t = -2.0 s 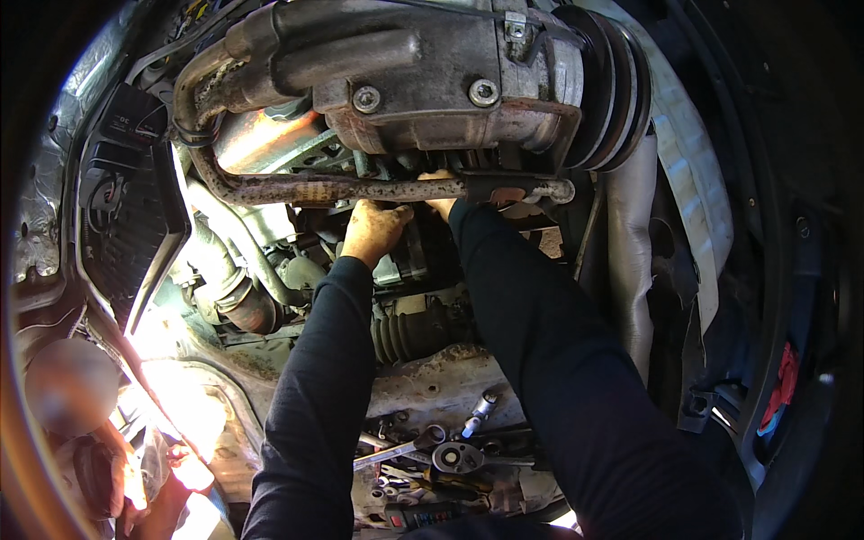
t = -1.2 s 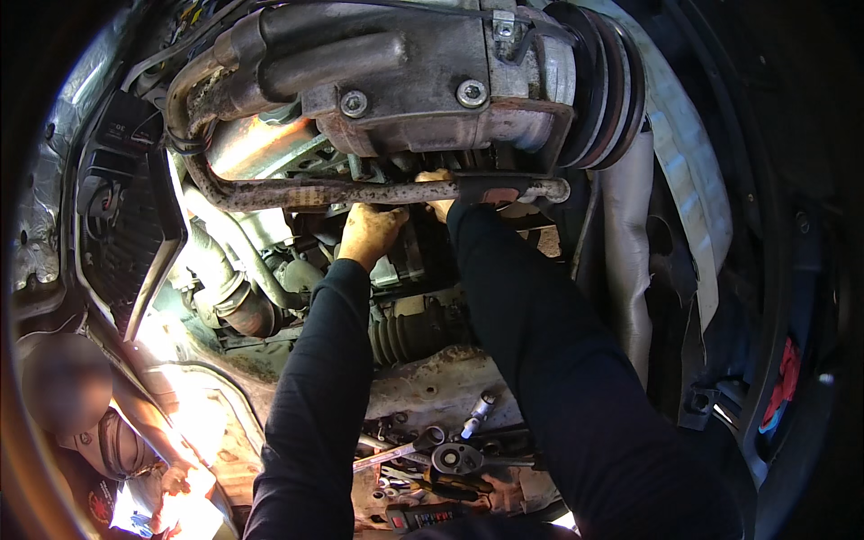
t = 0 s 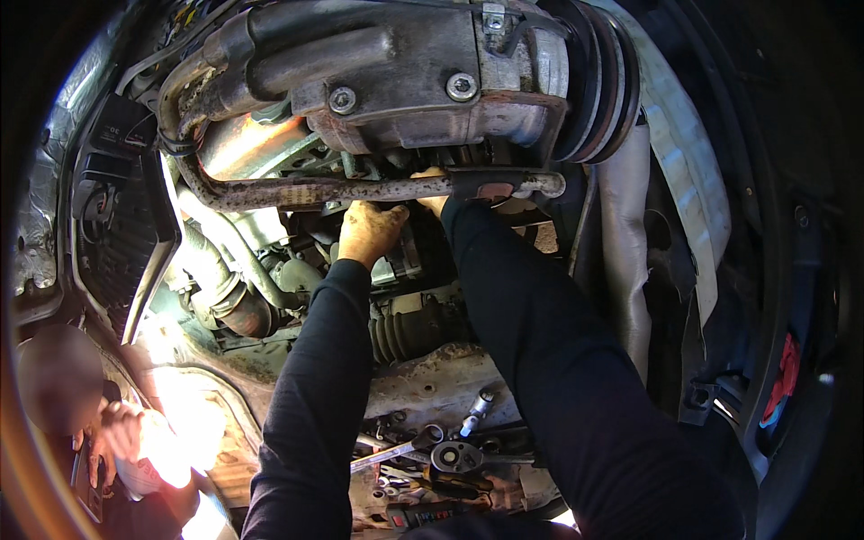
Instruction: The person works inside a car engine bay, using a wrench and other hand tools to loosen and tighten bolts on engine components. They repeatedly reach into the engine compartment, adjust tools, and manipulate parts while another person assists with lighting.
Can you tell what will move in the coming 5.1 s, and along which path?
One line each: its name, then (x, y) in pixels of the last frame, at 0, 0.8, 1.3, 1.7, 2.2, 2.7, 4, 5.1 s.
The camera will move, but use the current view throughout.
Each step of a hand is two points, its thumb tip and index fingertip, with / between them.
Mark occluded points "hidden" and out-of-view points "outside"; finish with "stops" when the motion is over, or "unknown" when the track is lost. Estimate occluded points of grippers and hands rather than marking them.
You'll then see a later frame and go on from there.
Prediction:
black-handled pliers: (383, 205) (384, 206) (386, 206) (387, 205) (386, 206) (380, 205) hidden (353, 322)
left hand: (405, 208)/(393, 202) (402, 211)/(392, 199) (403, 211)/(393, 199) (403, 211)/(392, 205) (403, 213)/(394, 201) (398, 208)/(390, 198) (392, 207)/(382, 198) (335, 355)/(326, 330)

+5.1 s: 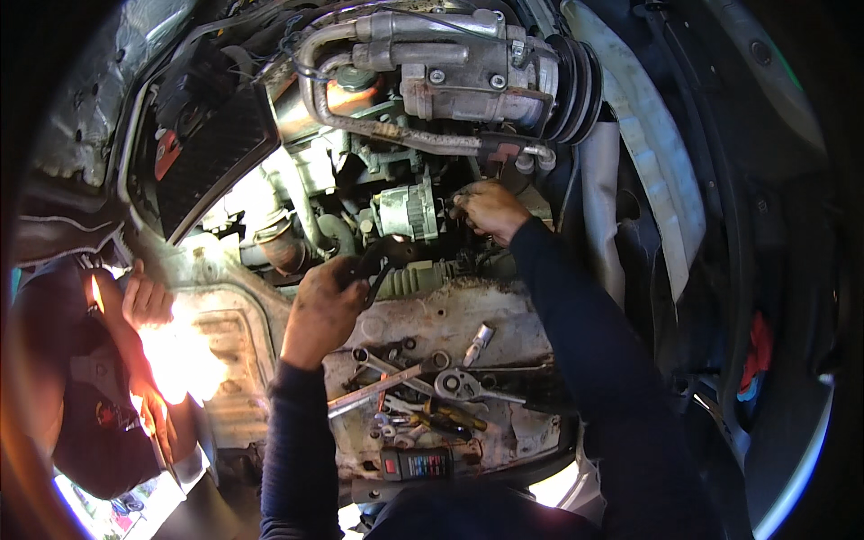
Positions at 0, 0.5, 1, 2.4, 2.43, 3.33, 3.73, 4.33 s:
black-handled pliers: (379, 262) (393, 409) (379, 419) (374, 427) stops
left hand: (360, 288)/(354, 268) (382, 422)/(394, 403) (356, 419)/(358, 403) (370, 273)/(356, 268) (371, 274)/(357, 271) (383, 229)/(370, 218) (364, 226)/(367, 223) (357, 240)/(361, 225)
right hand: (452, 200)/(447, 201) (516, 353)/(510, 336) (498, 360)/(495, 344) (509, 344)/(503, 317) (501, 325)/(496, 300) (428, 205)/(455, 196) (422, 212)/(440, 203) (423, 210)/(435, 202)

